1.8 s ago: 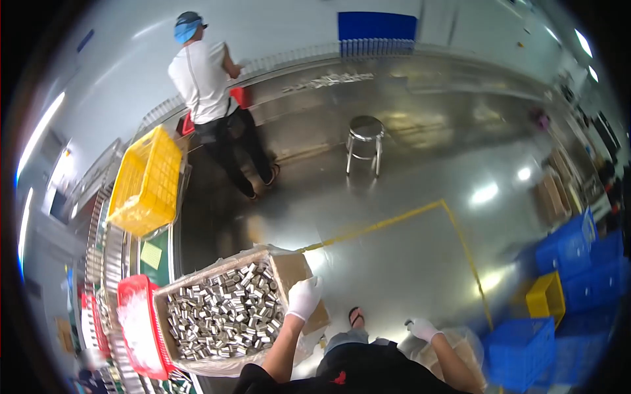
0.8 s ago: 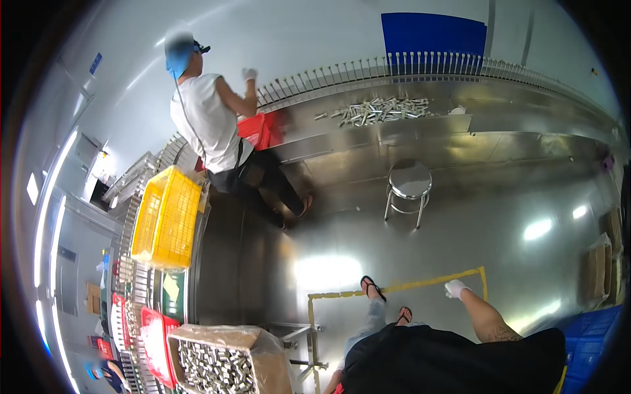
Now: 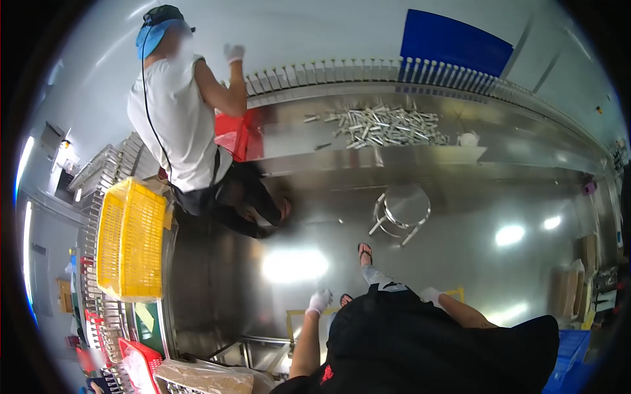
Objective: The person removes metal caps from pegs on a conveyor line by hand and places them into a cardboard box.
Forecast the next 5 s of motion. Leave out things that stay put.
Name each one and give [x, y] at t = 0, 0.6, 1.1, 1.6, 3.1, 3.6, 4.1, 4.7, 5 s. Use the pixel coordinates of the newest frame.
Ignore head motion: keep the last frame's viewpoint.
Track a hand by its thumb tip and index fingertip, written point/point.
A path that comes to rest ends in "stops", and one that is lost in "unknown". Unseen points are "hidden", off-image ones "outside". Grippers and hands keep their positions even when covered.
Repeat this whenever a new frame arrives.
left hand: [329, 291]/[332, 295] [321, 262]/[319, 267] [300, 216]/[304, 222] [288, 206]/[296, 208] outside outside outside outside outside
right hand: [422, 300]/[422, 296] [380, 176]/[382, 181] [390, 209]/[392, 212] [363, 181]/[364, 181] [317, 372]/[315, 370] outside outside outside outside

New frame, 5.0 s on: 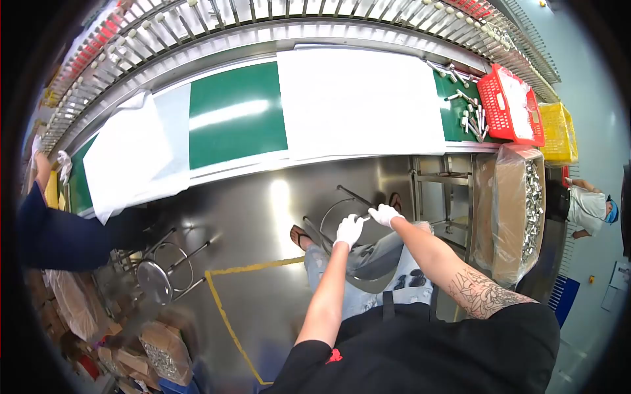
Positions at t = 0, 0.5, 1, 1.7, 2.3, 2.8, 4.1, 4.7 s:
round metal stool: [369, 252] [349, 198] hidden hidden hidden hidden hidden hidden
left hand: [360, 218]/[355, 216] [362, 195]/[356, 198] [378, 173]/[371, 172] [384, 168]/[379, 163] [383, 143]/[382, 155] [351, 125]/[350, 127] [351, 127]/[348, 130] [343, 125]/[341, 130]
right hand: [370, 210]/[380, 210] [372, 185]/[376, 188] [383, 165]/[378, 162] [391, 180]/[391, 180] [422, 139]/[420, 140] [425, 133]/[427, 132] [429, 132]/[428, 132] [459, 138]/[460, 147]

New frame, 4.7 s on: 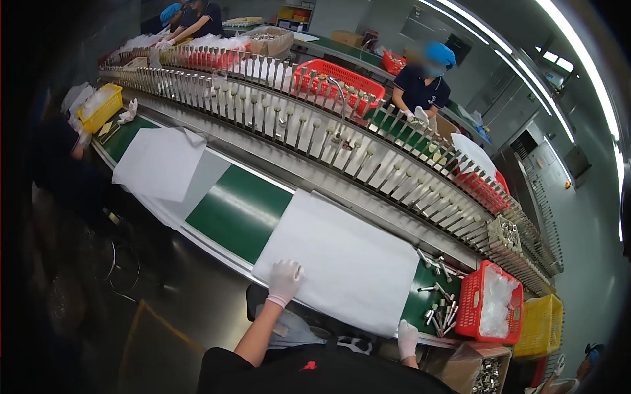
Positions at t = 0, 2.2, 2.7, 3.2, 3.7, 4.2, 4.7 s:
left hand: [302, 270]/[298, 272] [572, 360]/[593, 311] [560, 357]/[576, 318] unknown
right hand: [403, 322]/[402, 330] [568, 312]/[575, 284] [558, 299]/[562, 278] unknown

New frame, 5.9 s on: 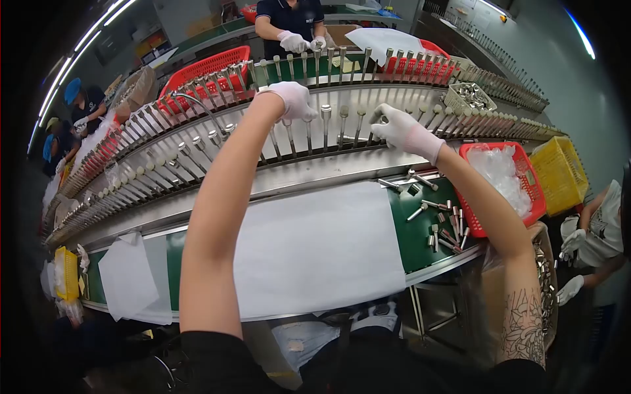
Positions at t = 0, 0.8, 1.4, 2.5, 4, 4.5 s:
handful of metal caps: [307, 106] [342, 104] [387, 104] [391, 236] hidden hidden
handful of metal caps: [382, 122] [402, 110] [472, 135] [398, 238] hidden hidden
small metal cap: hidden hidden hidden hidden [227, 143] [206, 112]
left hand: [307, 117]/[294, 111] [357, 122]/[341, 109] [411, 98]/[400, 105] [377, 228]/[381, 210] [238, 162]/[235, 145] [215, 122]/[210, 126]
right hand: [368, 124]/[375, 122] [397, 116]/[402, 112] [473, 118]/[460, 114] [423, 226]/[408, 213] [312, 276]/[317, 274] [313, 266]/[311, 265]

